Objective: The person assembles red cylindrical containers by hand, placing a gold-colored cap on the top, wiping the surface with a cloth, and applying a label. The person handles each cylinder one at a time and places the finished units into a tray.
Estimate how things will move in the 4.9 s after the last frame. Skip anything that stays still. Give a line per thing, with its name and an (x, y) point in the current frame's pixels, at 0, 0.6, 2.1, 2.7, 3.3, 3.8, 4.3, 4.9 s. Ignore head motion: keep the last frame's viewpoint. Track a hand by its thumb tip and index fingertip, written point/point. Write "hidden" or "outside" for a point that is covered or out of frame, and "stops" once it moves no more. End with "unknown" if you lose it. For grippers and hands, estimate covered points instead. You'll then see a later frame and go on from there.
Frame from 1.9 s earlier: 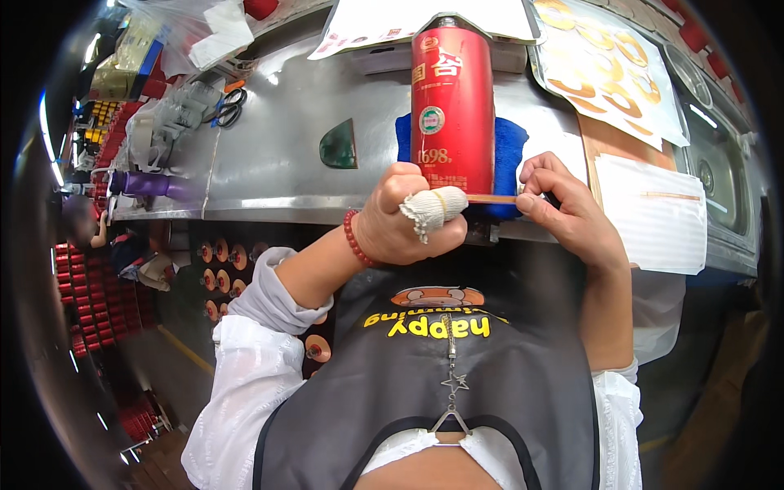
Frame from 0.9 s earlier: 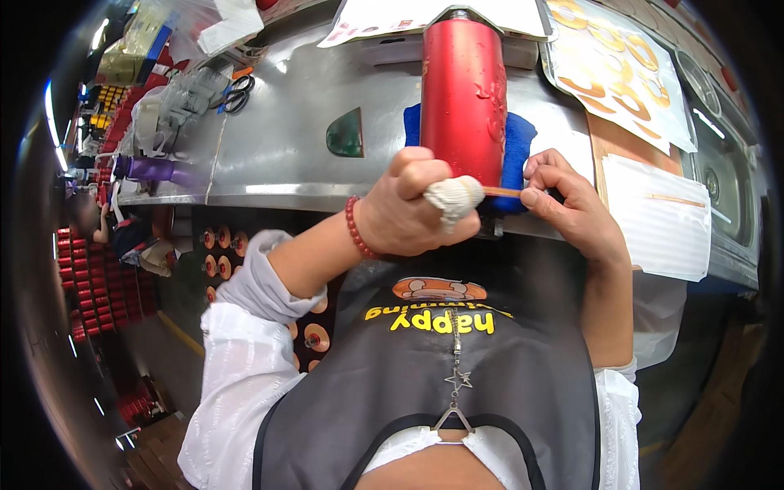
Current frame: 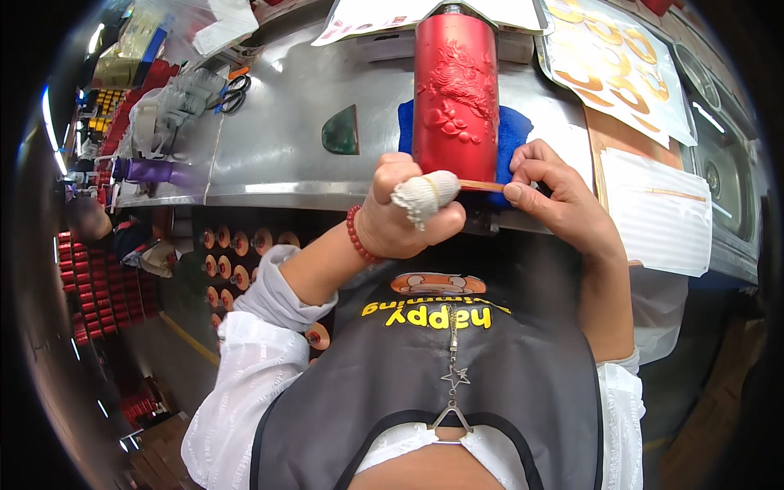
red cylindrical bottle: (456, 98) (455, 99) (458, 101) (458, 103) (458, 102) (461, 100) (459, 97) (457, 132)
thin gold strip label: (481, 185) (486, 188) (466, 187) (469, 189) (468, 187) hidden hidden (453, 201)
left hand: (435, 212)/(450, 216) (435, 207)/(456, 212) (443, 182)/(414, 125) (454, 184)/(425, 115) (454, 183)/(425, 123) (456, 207)/(482, 206) (452, 206)/(484, 205) (448, 15)/(468, 41)
right hand: (506, 195)/(520, 198) (503, 194)/(520, 196) (489, 199)/(505, 184) (486, 199)/(504, 184) (502, 216)/(483, 183) (502, 210)/(494, 180) (504, 212)/(495, 182) outside

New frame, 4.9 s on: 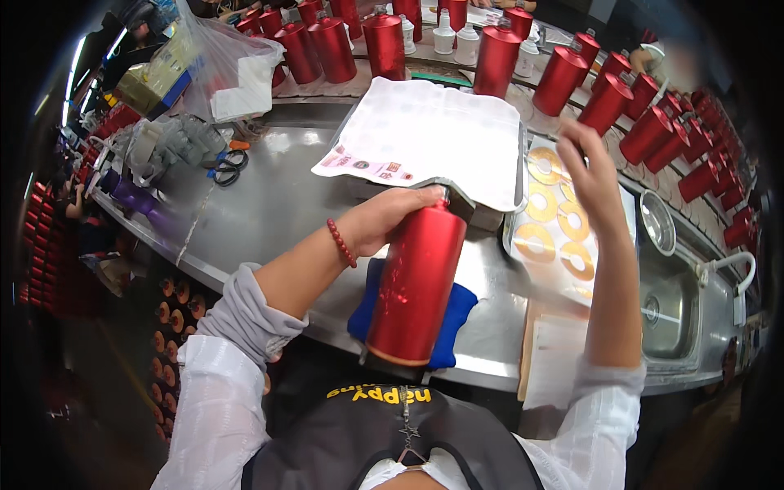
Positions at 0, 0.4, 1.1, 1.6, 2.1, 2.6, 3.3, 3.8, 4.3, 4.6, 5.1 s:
red cylindrical bottle: (415, 284) (397, 294) outside (174, 454) (183, 447) (191, 445) (179, 444) stops
red cylindrical bottle: hidden hidden hidden hidden hidden hidden (453, 277) (447, 289) (434, 332) (397, 360) (320, 265)
left hand: (437, 192)/(446, 215) (304, 259)/(319, 247) outside (154, 467)/(158, 472) (169, 450)/(171, 456) (176, 447)/(178, 455) (189, 367)/(178, 353) (331, 353)/(332, 343) (352, 379)/(323, 346) (418, 395)/(338, 332) (351, 339)/(257, 255)
right hand: (558, 145)/(562, 124) (516, 51)/(523, 52) (361, 321)/(380, 292) (307, 320)/(334, 291) (278, 318)/(311, 292) (266, 329)/(299, 302) (510, 301)/(549, 229) (534, 257)/(542, 225) (465, 326)/(480, 284) (410, 365)/(425, 317) (306, 233)/(323, 198)

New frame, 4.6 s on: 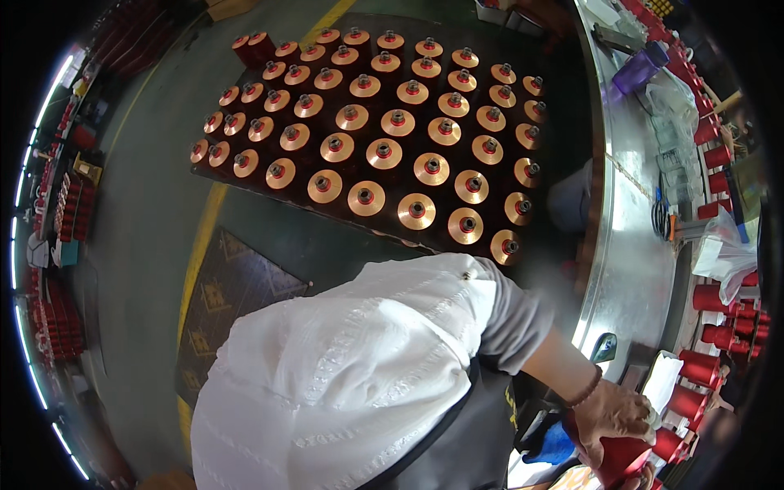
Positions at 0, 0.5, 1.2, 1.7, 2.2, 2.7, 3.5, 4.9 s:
red cylindrical bottle: (616, 453) (656, 396) (634, 388) (651, 308) (629, 385) (639, 391) (639, 391) (605, 372)
left hand: (592, 466)/(650, 437) (624, 422)/(680, 374) (603, 409)/(662, 375) (652, 326)/(679, 256) (604, 404)/(661, 346) (672, 355)/(659, 343) (656, 328)/(651, 328) (609, 417)/(661, 372)
right hand: (644, 477)/(644, 468) (676, 404)/(678, 397) (653, 402)/(661, 396) (586, 357)/(594, 337) (593, 405)/(626, 394) (631, 445)/(633, 438) outside (626, 486)/(629, 476)

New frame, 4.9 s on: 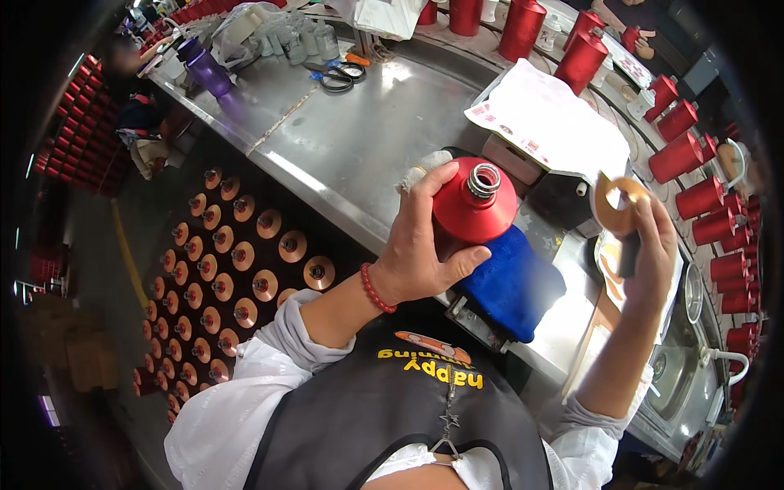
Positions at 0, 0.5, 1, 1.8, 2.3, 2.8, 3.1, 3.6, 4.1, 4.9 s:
gold ring-shaped label: (619, 203) (491, 183) (467, 182) (478, 164) (487, 172) (478, 167) (481, 170) stops
left hand: (492, 255)/(452, 165) (454, 196)/(462, 167) (430, 194)/(426, 196) (454, 172)/(445, 146) (445, 166)/(444, 142) (448, 166)/(454, 134) (450, 161)/(458, 137) (460, 170)/(462, 139) (459, 167)/(461, 138) (462, 174)/(464, 136)
right hand: (645, 204)/(634, 191) (519, 201)/(512, 215) (503, 192)/(491, 207) (502, 181)/(512, 192) (528, 178)/(519, 175) (494, 181)/(507, 176) (494, 183)/(509, 169) (493, 185)/(510, 167) (500, 177)/(508, 164) (496, 178)/(509, 167)

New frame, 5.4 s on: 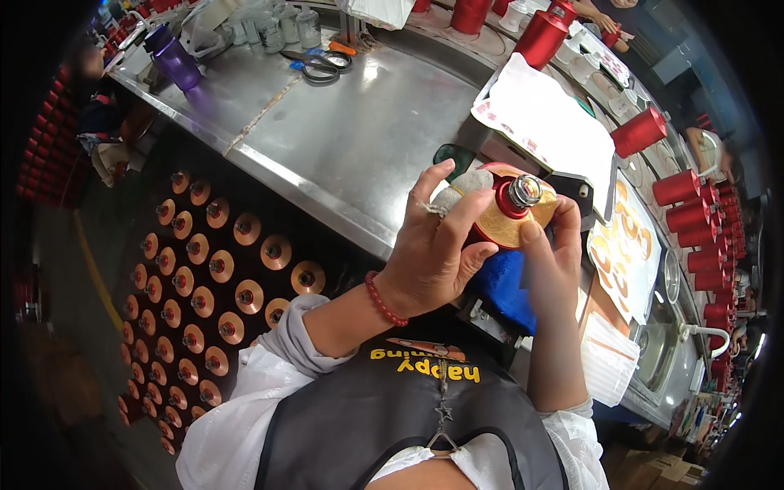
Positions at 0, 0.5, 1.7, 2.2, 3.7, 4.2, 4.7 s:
gold ring-shaped label: (510, 207) (506, 191) (512, 199) (517, 197) (514, 199) (515, 200) (505, 203)
left hand: (491, 252)/(492, 200) (496, 253)/(513, 246) (507, 271)/(504, 252) (510, 263)/(518, 244) (510, 270)/(511, 233) (514, 261)/(493, 206) (500, 230)/(475, 184)
right hand: (521, 225)/(536, 197) (517, 217)/(531, 187) (533, 212)/(533, 188) (534, 215)/(538, 186) (531, 214)/(535, 207) (524, 219)/(533, 211) (537, 211)/(541, 215)

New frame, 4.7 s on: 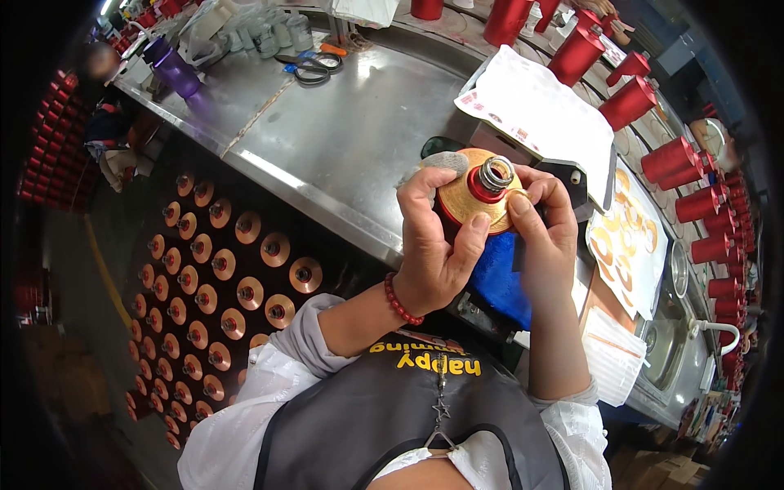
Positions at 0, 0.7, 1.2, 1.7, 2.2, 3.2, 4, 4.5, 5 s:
red cylindrical bottle: (473, 205) (470, 194) (464, 201) (465, 200) (465, 200) (463, 198) (451, 208) (449, 208) (461, 192)
gold ring-shaped label: (483, 190) (480, 175) (473, 181) (473, 182) (472, 181) (474, 181) (468, 190) (467, 194) (466, 184)
dark flat scraper: hidden hidden (515, 234) (514, 234) (513, 235) (516, 227) hidden hidden (547, 221)
left hand: (479, 219)/(448, 171) (458, 194)/(430, 128) (464, 192)/(458, 146) (461, 187)/(455, 147) (463, 197)/(454, 145) (465, 196)/(465, 132) (443, 164)/(456, 143) (471, 147)/(486, 158) (457, 249)/(464, 212)
right hand: (517, 197)/(525, 203) (507, 201)/(512, 155) (475, 229)/(513, 171) (479, 228)/(514, 172) (477, 228)/(513, 172) (482, 226)/(515, 172) (478, 216)/(495, 167) (478, 217)/(499, 166) (538, 226)/(541, 180)

